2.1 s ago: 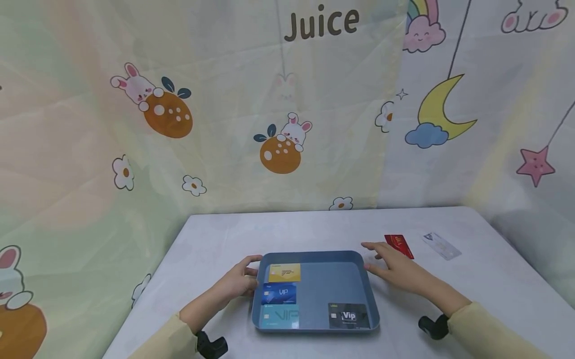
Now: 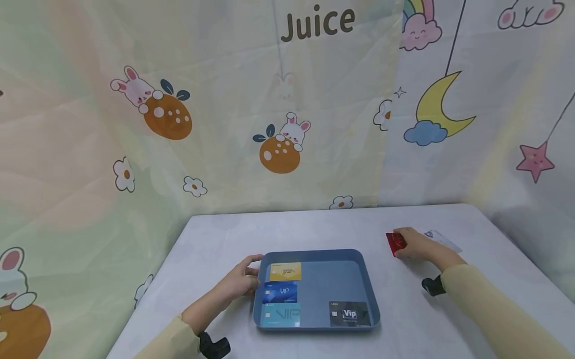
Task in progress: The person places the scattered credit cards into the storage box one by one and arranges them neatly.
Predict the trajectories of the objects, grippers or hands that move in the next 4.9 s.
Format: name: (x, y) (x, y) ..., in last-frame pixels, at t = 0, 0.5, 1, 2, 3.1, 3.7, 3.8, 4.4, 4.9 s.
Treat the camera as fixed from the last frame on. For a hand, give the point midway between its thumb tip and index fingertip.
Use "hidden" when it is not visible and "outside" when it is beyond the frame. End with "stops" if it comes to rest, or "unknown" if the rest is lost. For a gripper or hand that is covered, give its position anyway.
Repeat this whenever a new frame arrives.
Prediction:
red VIP card: (398, 244) (406, 251) (410, 255) (394, 249) (380, 241) (368, 242) (367, 243) (358, 249) (349, 253)
right hand: (400, 245) (406, 248) (414, 246) (400, 240) (386, 232) (373, 233) (371, 234) (361, 239) (352, 244)

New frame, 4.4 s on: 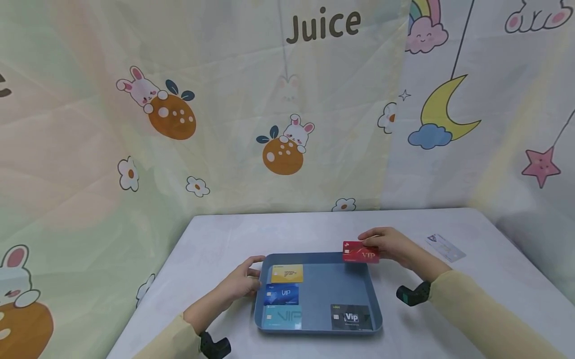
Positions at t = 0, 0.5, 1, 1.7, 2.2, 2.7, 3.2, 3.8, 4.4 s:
red VIP card: (361, 252) (352, 256) (349, 263) (348, 265) (349, 269) (348, 274) (347, 278) (347, 282) (349, 286)
right hand: (364, 242) (355, 247) (350, 253) (349, 256) (350, 260) (347, 267) (347, 272) (348, 275) (349, 281)

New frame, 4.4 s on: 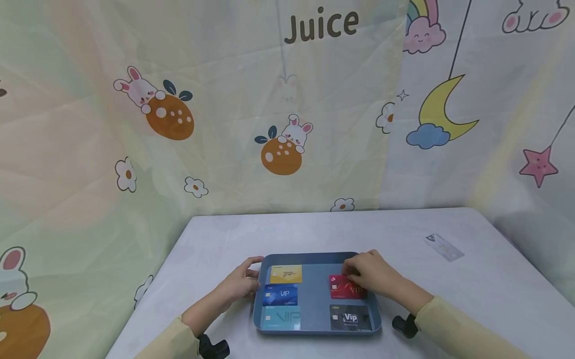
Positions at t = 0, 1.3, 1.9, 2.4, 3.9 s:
right hand: (347, 281) (349, 287) (349, 277) (352, 266) (432, 247)

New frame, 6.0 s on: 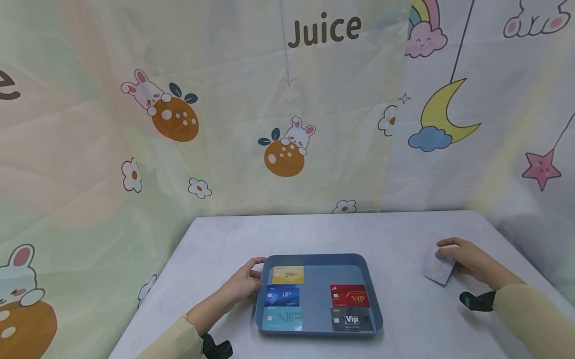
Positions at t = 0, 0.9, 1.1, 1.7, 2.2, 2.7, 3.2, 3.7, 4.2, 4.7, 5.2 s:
silver-white card: (440, 266) (418, 253) (416, 252) (408, 248) (394, 246) (377, 249) (361, 257) (353, 260) (349, 262) (346, 264) (342, 266)
right hand: (442, 253) (438, 246) (438, 245) (429, 241) (408, 240) (391, 241) (375, 247) (367, 251) (364, 253) (360, 256) (359, 260)

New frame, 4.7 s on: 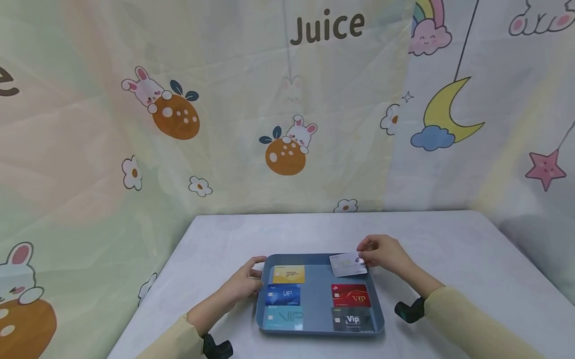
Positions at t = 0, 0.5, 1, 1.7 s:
silver-white card: (348, 264) (344, 266) (348, 270) (344, 276)
right hand: (362, 256) (361, 260) (363, 262) (354, 268)

